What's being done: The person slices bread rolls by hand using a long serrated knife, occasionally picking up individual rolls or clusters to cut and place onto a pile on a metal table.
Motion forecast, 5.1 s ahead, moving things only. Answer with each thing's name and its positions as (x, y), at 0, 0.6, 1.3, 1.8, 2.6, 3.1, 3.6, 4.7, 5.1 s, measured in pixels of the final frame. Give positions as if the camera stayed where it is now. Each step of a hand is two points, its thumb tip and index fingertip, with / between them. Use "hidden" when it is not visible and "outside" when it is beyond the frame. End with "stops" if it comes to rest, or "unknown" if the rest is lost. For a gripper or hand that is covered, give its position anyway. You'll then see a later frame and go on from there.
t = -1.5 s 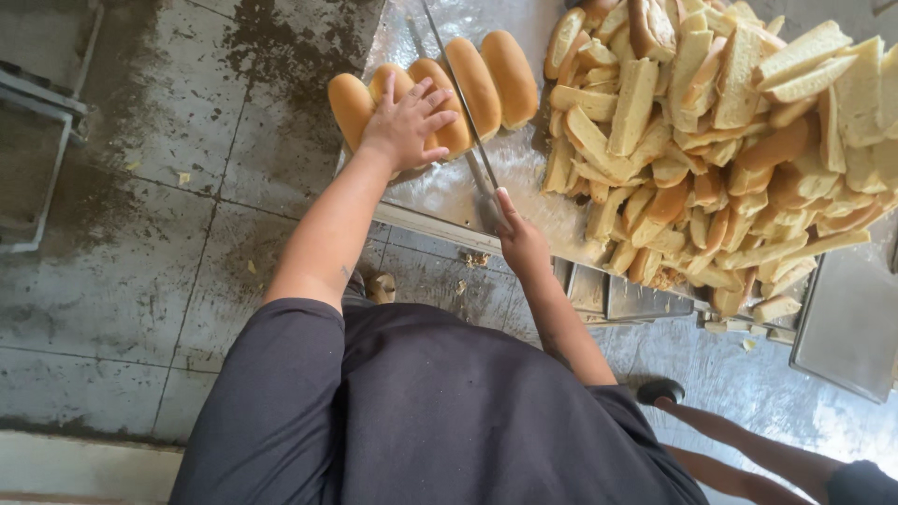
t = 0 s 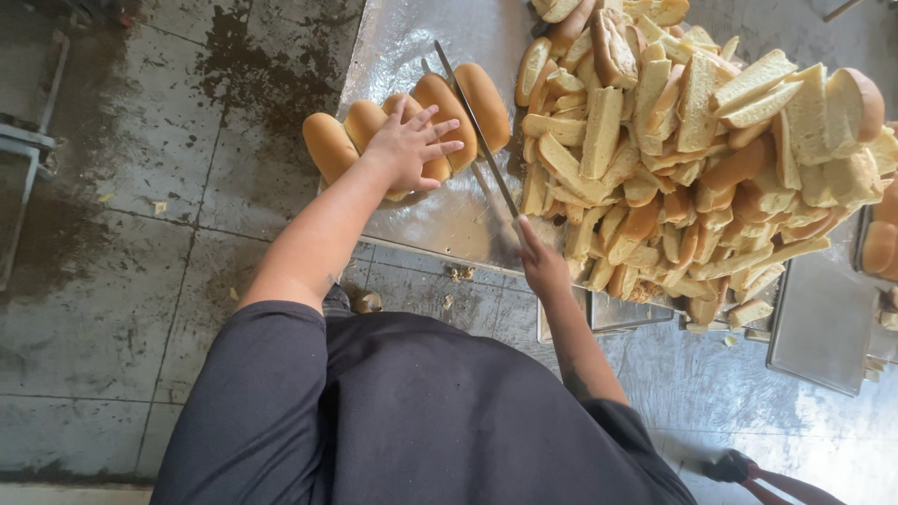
long serrated knife with white handle: (485, 151) (510, 227) (423, 47) outside (400, 1) (394, 26) (390, 46) (415, 103) (540, 197)
row of joined golden bread rolls: (414, 130) (414, 130) (429, 113) outside outside stops
golden oblong bread roll: (331, 149) (331, 149) (354, 103) outside outside outside outside outside (467, 31)
golden oblong bread roll: (370, 135) (370, 135) (387, 121) outside outside stops
left hand: (436, 186)/(459, 142) (434, 186)/(451, 144) (358, 195)/(369, 129) (371, 64)/(401, 4) outside outside outside outside (454, 71)/(476, 36)
right hand: (518, 251)/(522, 218) (541, 332)/(555, 303) (439, 185)/(451, 157) (449, 91)/(462, 65) (391, 127)/(412, 79) (384, 153)/(401, 105) (385, 158)/(397, 109) (417, 225)/(442, 182) (458, 266)/(479, 250)

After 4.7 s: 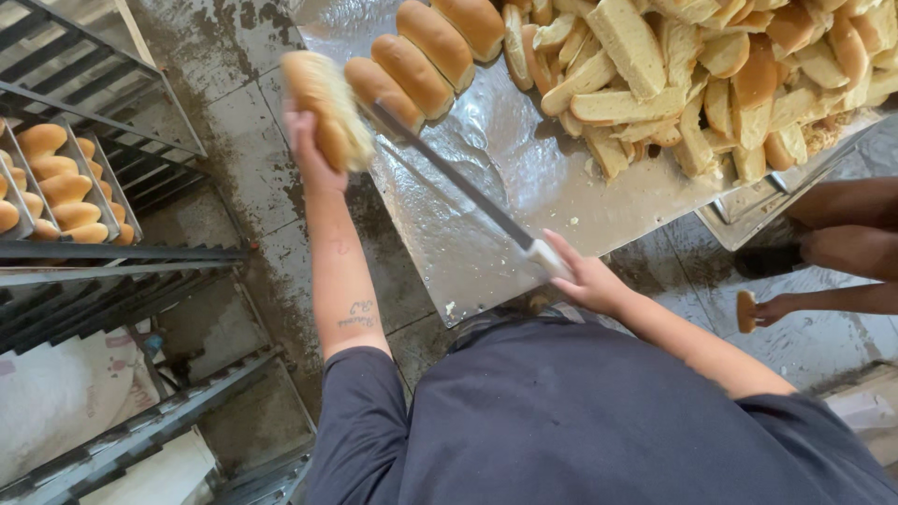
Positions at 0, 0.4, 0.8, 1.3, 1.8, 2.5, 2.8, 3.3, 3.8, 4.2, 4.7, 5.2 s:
long serrated knife with white handle: (474, 194) (642, 165) (623, 175) (601, 170) (566, 219) (536, 206) (534, 203) (542, 216) (542, 218) (568, 230) (593, 243) (583, 227)
golden oblong bread roll: (327, 111) (470, 128) (431, 108) (491, 181) (508, 199) (504, 198) (507, 197) (513, 196) (513, 200) (522, 200) (522, 201) (514, 208)
left hand: (315, 113)/(296, 85) (476, 127)/(467, 84) (431, 105)/(420, 55) (497, 188)/(477, 158) (509, 184)/(494, 177) (496, 183)/(474, 168) (517, 179)/(482, 170) (526, 186)/(498, 166) (529, 194)/(502, 179) (536, 198)/(510, 181) (529, 195)/(509, 180) (514, 201)/(512, 184)
right hand: (556, 283)/(546, 233) (618, 287)/(623, 253) (621, 308)/(629, 267) (623, 294)/(626, 258) (620, 300)/(612, 255) (585, 269)/(577, 233) (589, 277)/(580, 238) (585, 271)/(576, 233) (619, 276)/(605, 251) (638, 284)/(623, 260) (664, 301)/(650, 274) (665, 282)/(651, 256)

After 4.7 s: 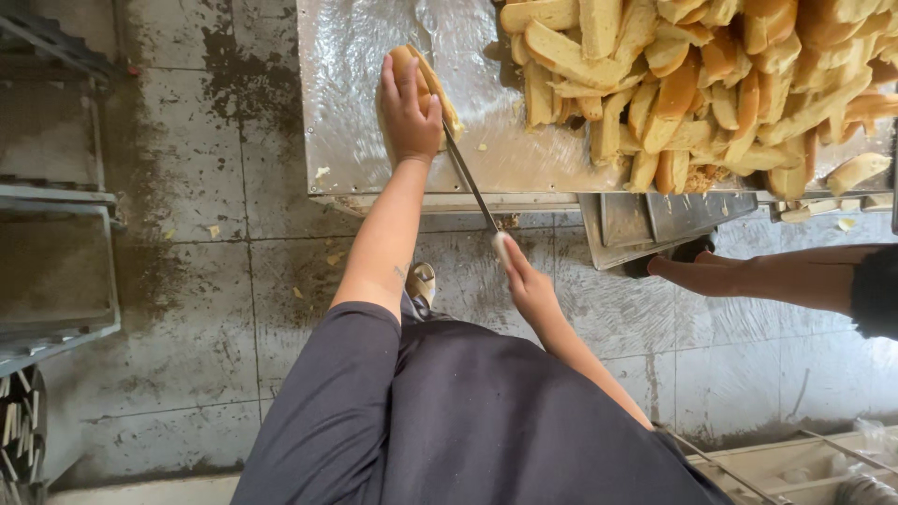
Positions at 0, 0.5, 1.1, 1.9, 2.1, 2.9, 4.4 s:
long serrated knife with white handle: (470, 182) (467, 157) (483, 144) (484, 155) (500, 157) (556, 105) (437, 113)
golden oblong bread roll: (420, 95) (409, 100) (424, 89) (411, 87) (416, 86) (395, 96) (412, 79)
thin bread crust slice: hidden (441, 79) (441, 79) (441, 79) (441, 79) (516, 34) (513, 35)
left hand: (431, 97)/(414, 61) (413, 95)/(416, 70) (417, 90)/(417, 53) (413, 85)/(397, 42) (416, 86)/(400, 44) (392, 99)/(394, 75) (409, 67)/(389, 35)
right hand: (506, 268)/(506, 238) (514, 248)/(513, 216) (514, 240)/(515, 208) (519, 241)/(516, 208) (536, 249)/(532, 214) (563, 230)/(579, 195) (470, 212)/(473, 165)

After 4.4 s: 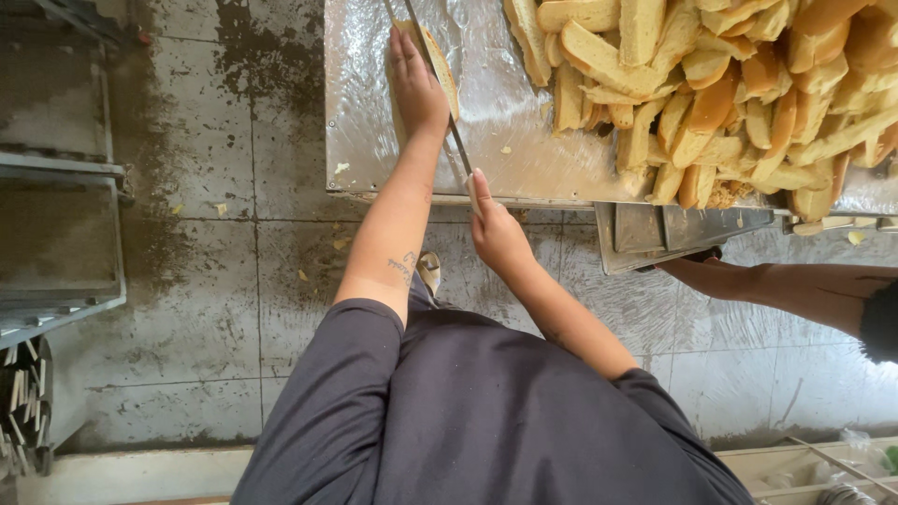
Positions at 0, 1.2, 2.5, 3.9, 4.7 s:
long serrated knife with white handle: (449, 118) (483, 179) (464, 65) stops
golden oblong bread roll: (424, 74) (427, 73) (434, 88) (377, 62) (619, 116)
thin bread crust slice: (526, 38) (526, 38) (526, 38) (490, 18) hidden
left hand: (421, 62)/(402, 27) (444, 62)/(409, 29) (442, 89)/(439, 70) (376, 66)/(388, 50) (571, 105)/(576, 66)
right hand: (477, 217)/(483, 171) (525, 277)/(524, 238) (428, 126)/(462, 87) (490, 55)/(510, 24) (627, 137)/(609, 98)

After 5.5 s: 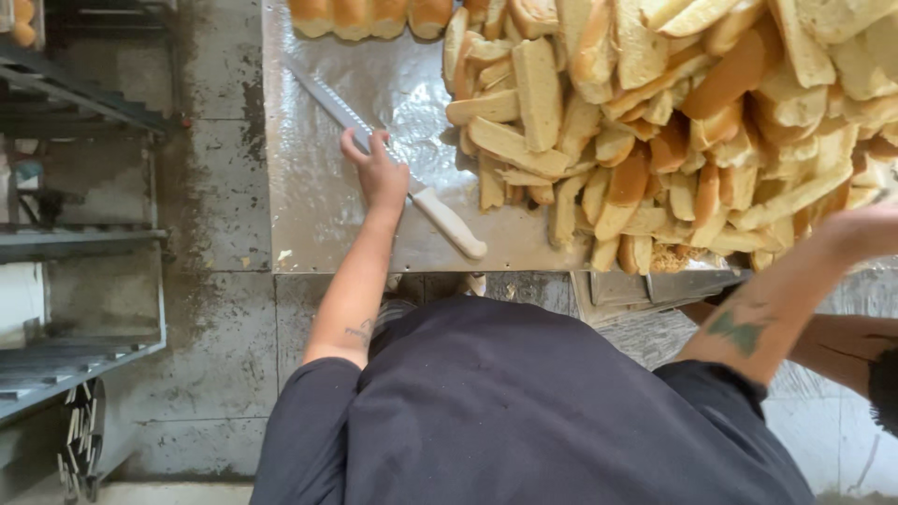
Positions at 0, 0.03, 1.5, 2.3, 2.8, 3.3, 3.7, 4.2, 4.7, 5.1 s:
long serrated knife with white handle: (389, 159) (389, 159) (397, 133) (382, 130) (379, 138) (417, 166) (466, 181) (423, 175) (413, 134) (390, 87)
golden oblong bread roll: (312, 15) (312, 15) (312, 15) (305, 92) (299, 99) (293, 100) (310, 135) (326, 204) (325, 213) (324, 156)
left hand: (402, 164)/(385, 138) (396, 160)/(376, 131) (340, 63)/(304, 23) (315, 78)/(283, 52) (310, 84)/(275, 62) (307, 84)/(269, 60) (300, 115)/(273, 101) (351, 222)/(297, 182) (355, 241)/(318, 197) (357, 180)/(311, 134)

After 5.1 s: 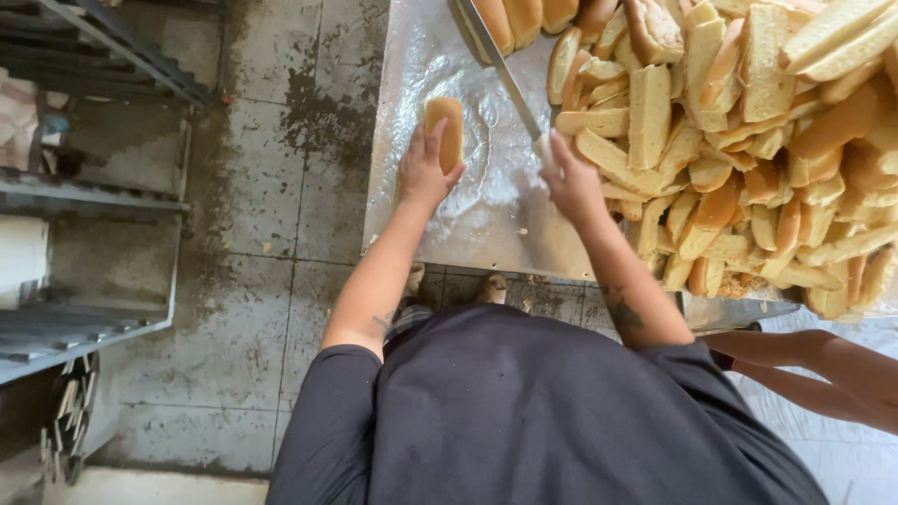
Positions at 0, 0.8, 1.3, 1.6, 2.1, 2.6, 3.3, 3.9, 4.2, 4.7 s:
long serrated knife with white handle: (508, 81) (496, 153) (457, 147) (453, 133) (462, 142) (477, 184) (483, 192) (494, 212) (484, 197) (490, 217)
golden oblong bread roll: (442, 136) (448, 118) (444, 110) (449, 116) (458, 138) (463, 156) stops
left hand: (463, 166)/(436, 112) (451, 85)/(438, 56) (440, 82)/(433, 57) (444, 83)/(433, 60) (472, 126)/(446, 93) (475, 147)/(469, 114) (480, 157)/(469, 119) (475, 156)/(466, 120) stops
right hand: (543, 170)/(555, 129) (488, 259)/(513, 216) (461, 248)/(474, 203) (464, 238)/(472, 195) (479, 259)/(490, 222) (499, 296)/(506, 268) (510, 298)/(514, 270) (528, 318)/(532, 290) (519, 308)/(523, 281) (523, 322)/(528, 295)

